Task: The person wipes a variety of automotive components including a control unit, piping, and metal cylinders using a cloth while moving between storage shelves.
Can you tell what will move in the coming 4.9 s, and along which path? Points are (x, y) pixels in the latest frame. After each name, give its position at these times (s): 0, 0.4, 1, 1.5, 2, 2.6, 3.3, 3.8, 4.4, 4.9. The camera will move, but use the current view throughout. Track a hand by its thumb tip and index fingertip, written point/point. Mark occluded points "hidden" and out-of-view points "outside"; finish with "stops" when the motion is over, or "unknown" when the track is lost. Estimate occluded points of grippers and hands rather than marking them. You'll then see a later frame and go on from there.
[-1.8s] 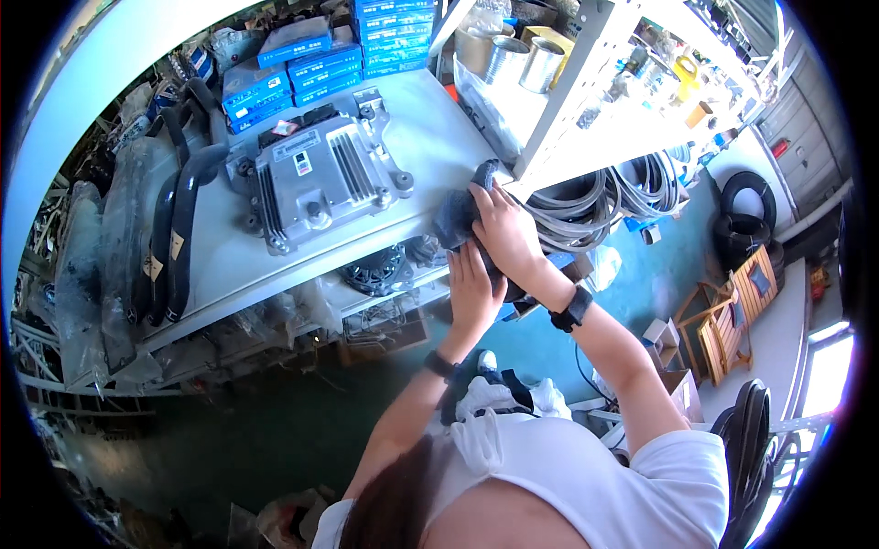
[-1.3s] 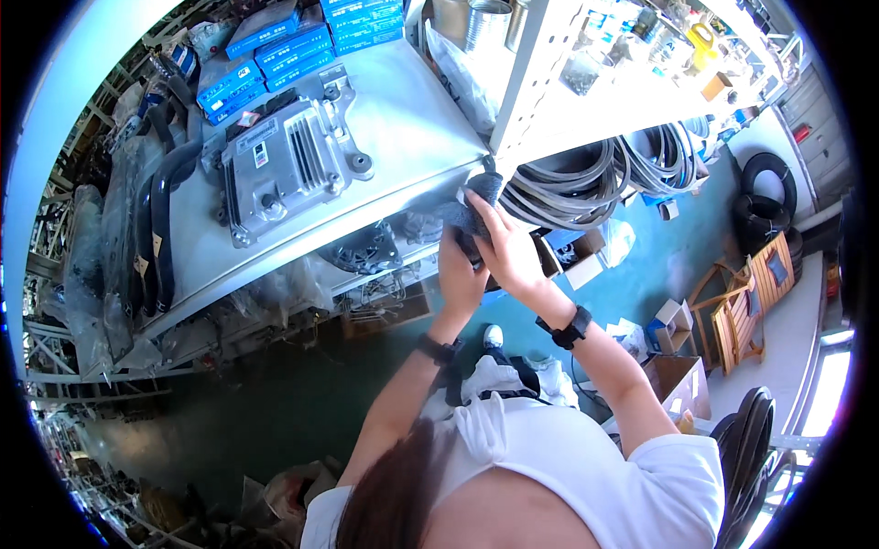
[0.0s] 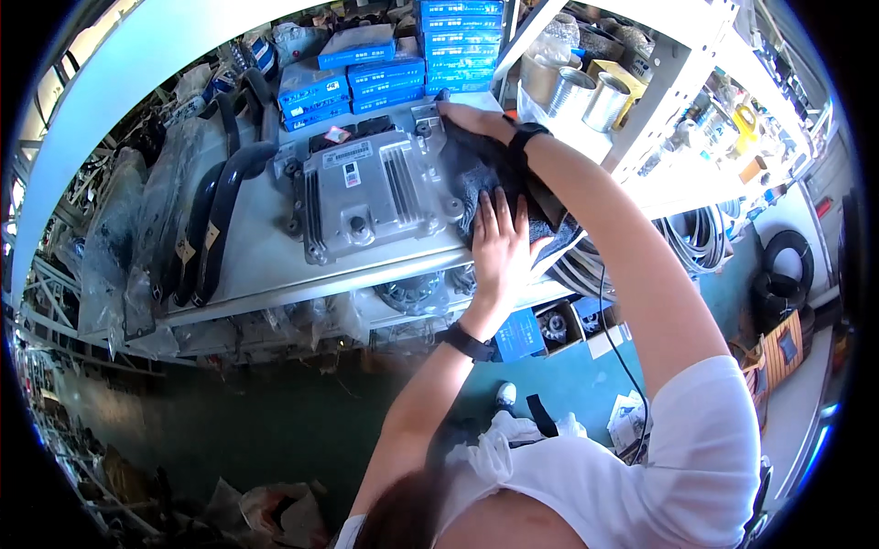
dark gray cloth: (497, 174) (504, 170) (497, 165) (532, 204) (523, 256) (522, 226) (527, 290) (497, 268) (461, 317) (347, 358)
left hand: (547, 239)/(521, 202) (547, 240)/(523, 201) (538, 235)/(524, 196) (541, 247)/(539, 222) (524, 296)/(530, 276) (534, 287)/(535, 264) (536, 331)/(533, 311) (523, 329)/(513, 308) (459, 359)/(449, 349) (361, 388)/(352, 377)
right hand: (438, 111)/(439, 100) (455, 121)/(445, 108) (489, 128)/(496, 118) (521, 176)/(524, 158) (554, 221)/(559, 194) (484, 164)/(469, 137) (488, 252)/(465, 236) (528, 238)/(524, 198) (460, 257)/(448, 231) (315, 317)/(291, 290)

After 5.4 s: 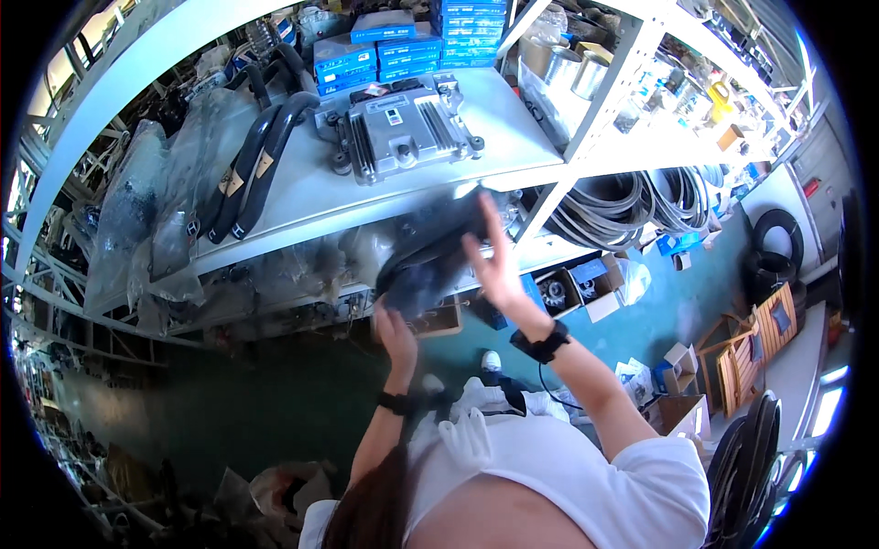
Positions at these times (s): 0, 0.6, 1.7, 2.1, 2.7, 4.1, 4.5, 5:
dark gray cloth: (429, 254) (520, 191) (415, 289) (295, 356) (373, 170) (434, 154) (420, 240) (312, 215)
left hand: (391, 313)/(385, 297) (493, 255)/(496, 237) (405, 335)/(407, 320) (324, 368)/(312, 358) (383, 213)/(359, 190) (432, 183)/(418, 173) (405, 255)/(394, 243) (327, 246)/(312, 238)
right hand: (469, 242)/(484, 198) (483, 139)/(478, 125) (364, 263)/(343, 228) (314, 356)/(277, 328) (394, 179)/(403, 115) (403, 94)/(401, 61) (338, 224)/(327, 199) (335, 197)/(313, 151)

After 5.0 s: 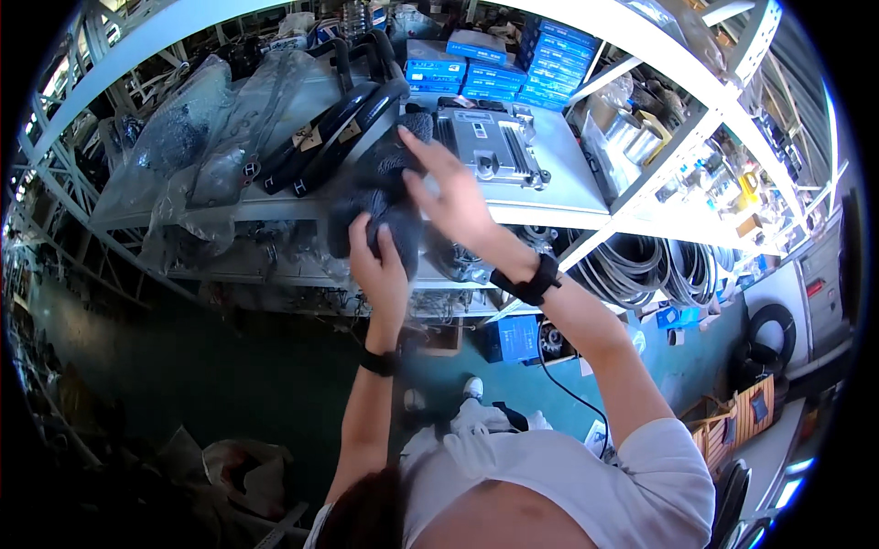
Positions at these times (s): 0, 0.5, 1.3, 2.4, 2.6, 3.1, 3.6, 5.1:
dark gray cloth: (382, 195) (365, 185) (393, 181) (413, 205) (428, 197) (481, 207) (484, 208) (466, 192)
silver engine control unit: (488, 143) (488, 143) (482, 138) (509, 169) (507, 171) (554, 191) (558, 178) (564, 174)
left hand: (383, 229)/(370, 218) (414, 208)/(379, 180) (385, 192)/(362, 167) (409, 206)/(391, 181) (422, 208)/(405, 182) (474, 208)/(471, 179) (480, 182)/(472, 163) (464, 214)/(453, 192)
right hand: (412, 184)/(408, 134) (404, 221)/(395, 178) (463, 172)/(452, 145) (535, 220)/(538, 171) (546, 214)/(545, 164) (588, 235)/(592, 198) (586, 224)/(595, 189) (528, 325)/(523, 305)

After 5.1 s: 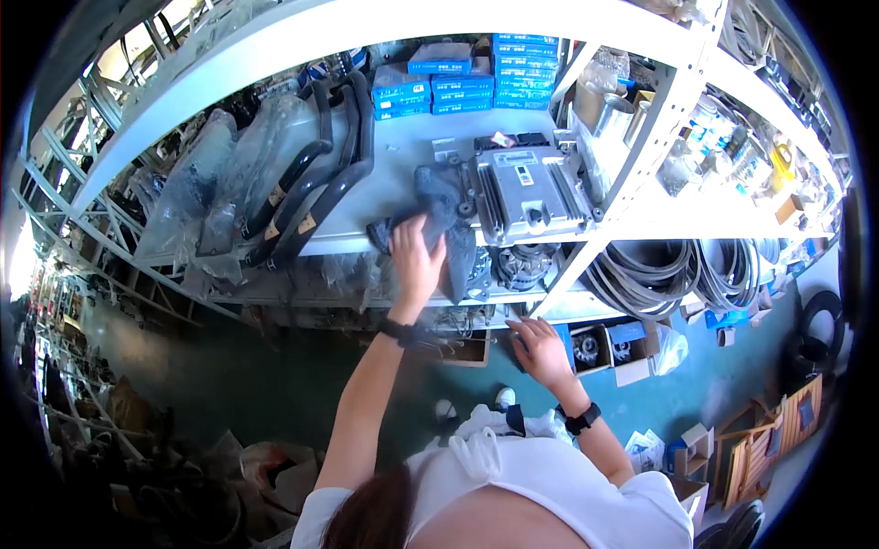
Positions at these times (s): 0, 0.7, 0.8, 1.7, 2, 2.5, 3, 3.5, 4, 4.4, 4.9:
dark gray cloth: (439, 214) (444, 325) (448, 305) (415, 195) (410, 193) (407, 202) (422, 213) (437, 146) (387, 179) (358, 235) (333, 317)
bunch of black curved hoses: (316, 178) (316, 178) (316, 178) (316, 178) (316, 178) (319, 181) (303, 159) (306, 163) (307, 164) (297, 158) (306, 166)
left hand: (441, 236)/(424, 217) (448, 334)/(430, 321) (456, 333)/(442, 319) (313, 379)/(306, 367) (316, 327)/(291, 307) (334, 226)/(299, 188) (311, 197)/(280, 172) (317, 200)/(288, 169) (315, 200)/(287, 171) (303, 196)/(279, 166) (309, 210)/(287, 170)
right hand: (518, 344)/(510, 324) (463, 358)/(461, 311) (461, 347)/(463, 299) (413, 235)/(417, 198) (414, 235)/(415, 197) (405, 248)/(405, 208) (429, 223)/(440, 187) (433, 143)/(444, 113) (372, 200)/(383, 171) (308, 255)/(305, 226) (298, 328)/(287, 310)

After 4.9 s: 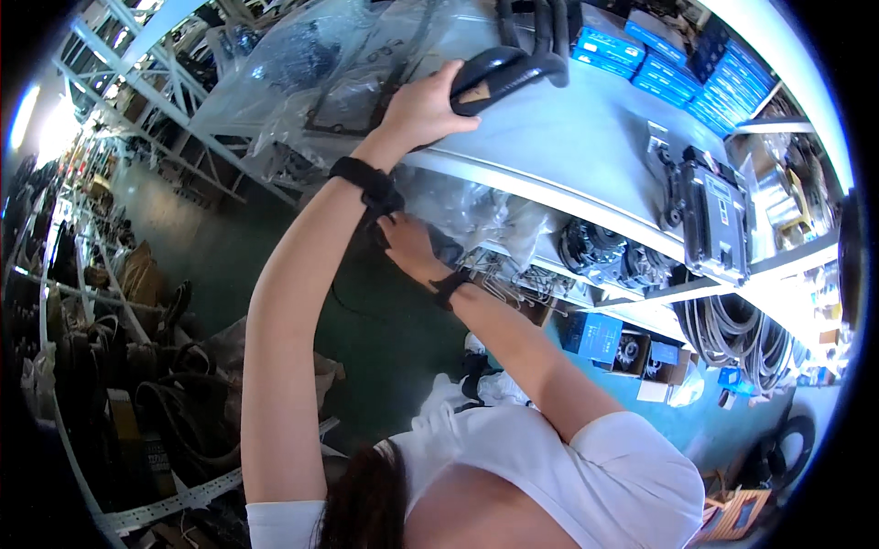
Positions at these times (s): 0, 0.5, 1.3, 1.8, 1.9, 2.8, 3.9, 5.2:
dark gray cloth: (434, 244) (420, 224) (620, 129) (562, 145) (555, 154) (597, 199) (549, 322) (422, 265)
bunch of black curved hoses: (494, 73) (493, 82) (503, 72) (504, 71) (504, 70) hidden (496, 89) (442, 87)
right hand: (387, 245)/(381, 221) (395, 239)/(383, 212) (612, 128)/(634, 97) (514, 145)/(528, 114) (480, 151)/(491, 121) (577, 197)/(592, 163) (538, 315)/(539, 295) (413, 264)/(421, 246)

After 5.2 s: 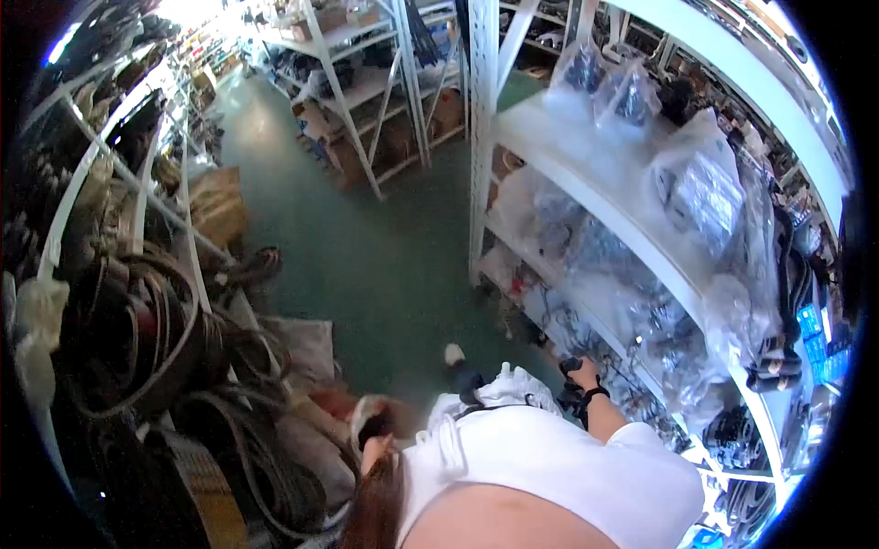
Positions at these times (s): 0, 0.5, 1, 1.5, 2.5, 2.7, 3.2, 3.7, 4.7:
dark gray cloth: (571, 379) (496, 274) (508, 328) hidden hidden hidden (537, 126) (553, 154) (555, 166)
left hand: (395, 436)/(393, 442) (365, 385)/(363, 380) (335, 298)/(331, 291) (343, 263)/(344, 260) (459, 134)/(466, 137) (452, 138)/(462, 141) (421, 148)/(420, 152) (442, 140)/(439, 146) (494, 114)/(492, 118)
right hand: (566, 375)/(576, 360) (497, 283)/(502, 266) (497, 329)/(513, 321) (463, 300)/(474, 297) (465, 223)/(477, 231) (476, 198)/(487, 208) (538, 129)/(545, 127) (552, 155)/(562, 159) (560, 163)/(566, 174)

